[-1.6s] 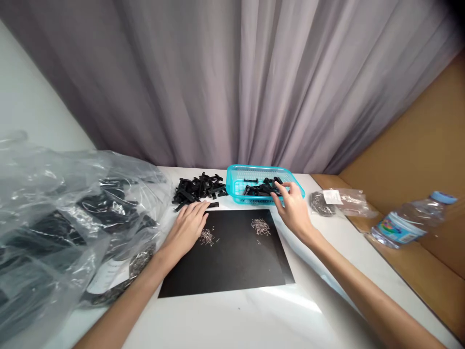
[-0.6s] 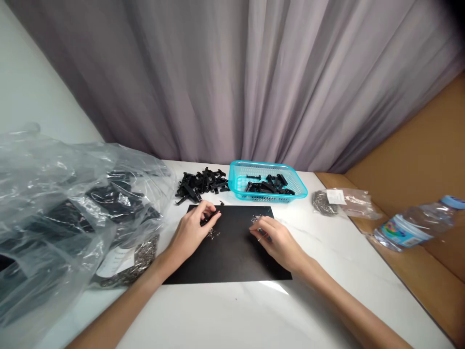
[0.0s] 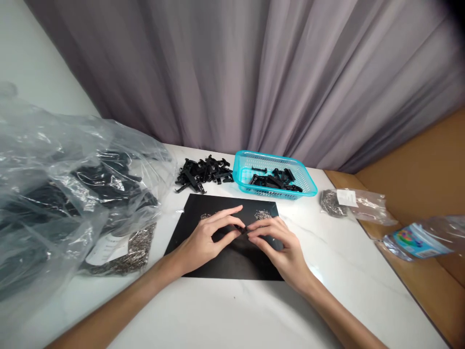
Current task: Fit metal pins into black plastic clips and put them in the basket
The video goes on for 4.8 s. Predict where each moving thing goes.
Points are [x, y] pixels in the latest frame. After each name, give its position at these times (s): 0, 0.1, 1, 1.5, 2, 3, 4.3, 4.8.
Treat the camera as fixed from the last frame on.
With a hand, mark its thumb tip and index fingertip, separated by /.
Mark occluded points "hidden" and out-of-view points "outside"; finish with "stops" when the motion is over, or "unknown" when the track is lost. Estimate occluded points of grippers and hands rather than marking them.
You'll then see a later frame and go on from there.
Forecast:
black plastic clip: [237, 228] [239, 230] [240, 233] [241, 233] [242, 237] [240, 240] [245, 242] [246, 247]
left hand: [237, 231]/[243, 228] [242, 240]/[244, 229] [245, 253]/[246, 215] [246, 253]/[242, 213] [249, 255]/[243, 215] [245, 257]/[239, 221] [248, 255]/[252, 226] [247, 260]/[253, 230]
right hand: [253, 237]/[249, 240] [255, 236]/[250, 239] [256, 230]/[253, 232] [249, 215]/[248, 217] [244, 223]/[243, 224] [243, 231]/[237, 232] [248, 228]/[251, 224] [256, 225]/[253, 224]

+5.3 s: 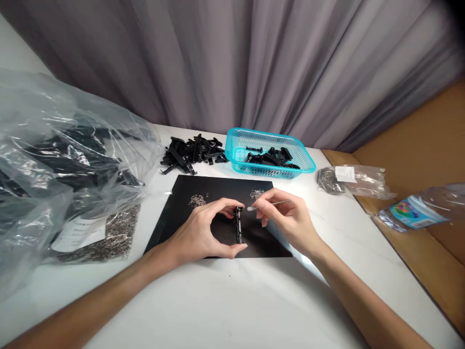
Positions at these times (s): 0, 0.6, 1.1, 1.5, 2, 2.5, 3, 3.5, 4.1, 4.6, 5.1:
black plastic clip: [238, 225] [238, 232] [229, 211] [179, 165] [211, 189] [221, 202] [224, 204] [225, 207] [226, 209] stops
thin metal tool: [264, 206] [255, 214] [275, 203] [269, 208] [262, 214] [255, 220] [254, 224] [251, 242] [248, 242] [244, 240] [244, 241]
left hand: [240, 245]/[243, 210] [242, 250]/[242, 216] [235, 227]/[234, 198] [193, 167]/[178, 156] [221, 207]/[212, 175] [220, 215]/[229, 183] [224, 218]/[232, 188] [224, 220]/[235, 191] [223, 220]/[238, 192] [224, 223]/[238, 197] [226, 225]/[238, 199]
right hand: [257, 201]/[256, 212] [249, 211]/[242, 217] [274, 193]/[261, 213] [220, 227]/[214, 205] [232, 211]/[228, 214] [238, 217]/[234, 216] [235, 219]/[229, 216] [234, 222]/[222, 216] [232, 223]/[223, 208] [234, 226]/[216, 219] [238, 226]/[219, 219]

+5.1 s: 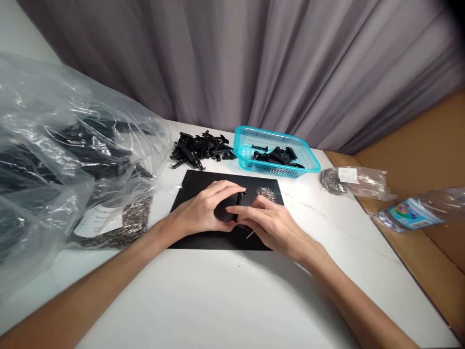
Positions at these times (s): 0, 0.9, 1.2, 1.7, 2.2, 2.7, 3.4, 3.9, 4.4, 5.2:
black plastic clip: [238, 204] [240, 204] [235, 196] [236, 197] [235, 200] [235, 198] [250, 178] hidden hidden hidden
black plastic clip: hidden hidden hidden hidden hidden hidden hidden hidden [198, 168] [233, 186]
thin metal tool: [252, 233] [259, 210] [267, 202] [262, 203] [259, 207] [271, 198] [264, 191] hidden hidden hidden
left hand: [234, 218]/[247, 193] [236, 212]/[248, 188] [236, 209]/[239, 180] [237, 210]/[239, 182] [236, 209]/[236, 183] [239, 211]/[238, 182] [225, 187]/[215, 167] [194, 173]/[193, 161] [195, 176]/[200, 166] [198, 175]/[200, 164]
right hand: [246, 219]/[229, 212] [238, 217]/[250, 209] [270, 187]/[254, 209] [261, 195]/[250, 210] [259, 197]/[245, 214] [276, 186]/[257, 205] [259, 185]/[251, 177] [280, 154]/[279, 153] [204, 173]/[196, 164] [240, 190]/[234, 185]

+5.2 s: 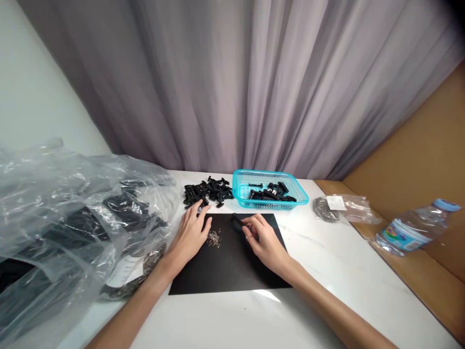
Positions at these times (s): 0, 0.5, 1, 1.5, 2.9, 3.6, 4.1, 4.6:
black plastic clip: [238, 225] [240, 232] [236, 232] [237, 232] [239, 232] [237, 234] [241, 231] [243, 229]
left hand: [209, 217]/[210, 207] [220, 174]/[216, 169] [229, 179]/[226, 181] [229, 189]/[230, 190] [220, 190]/[214, 192] [231, 209]/[227, 205] [238, 234]/[239, 227] [240, 231]/[243, 227]
right hand: [245, 228]/[240, 224] [248, 237]/[242, 232] [244, 238]/[237, 232] [246, 239]/[239, 233] [251, 237]/[245, 236] [250, 238]/[245, 236] [255, 234]/[248, 231] [257, 236]/[251, 232]

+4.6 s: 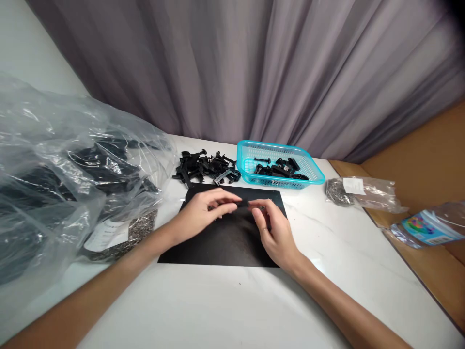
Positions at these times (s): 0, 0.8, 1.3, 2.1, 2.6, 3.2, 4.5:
black plastic clip: [240, 204] [202, 182] [222, 200] [238, 212] [241, 214] [245, 218] [245, 216]
thin metal tool: hidden [229, 216] [264, 229] [268, 225] [271, 227] [269, 230] hidden
left hand: [237, 205]/[241, 201] [215, 183]/[215, 178] [233, 203]/[228, 210] [242, 227]/[245, 197] [241, 228]/[247, 198] [243, 232]/[249, 203] [245, 230]/[249, 201]
right hand: [256, 212]/[250, 207] [229, 212]/[218, 207] [250, 223]/[248, 225] [252, 223]/[252, 223] [254, 222]/[251, 222] [251, 228]/[249, 231] [254, 224]/[252, 226]

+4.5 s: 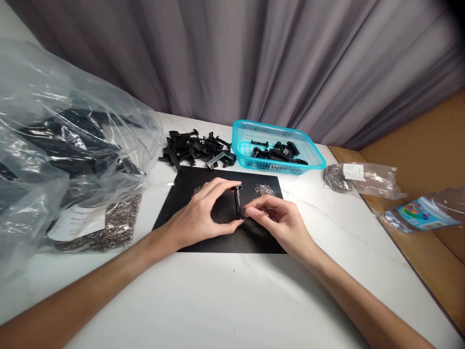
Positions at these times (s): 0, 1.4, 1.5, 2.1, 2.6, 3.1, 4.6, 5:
thin metal tool: hidden hidden hidden [256, 220] [272, 208] [263, 207] hidden hidden
right hand: [247, 211]/[245, 213] [250, 223]/[240, 228] [250, 224]/[239, 229] [243, 225]/[245, 225] [254, 205]/[251, 215] [259, 204]/[251, 214] [258, 190]/[256, 179] [256, 185]/[250, 186]

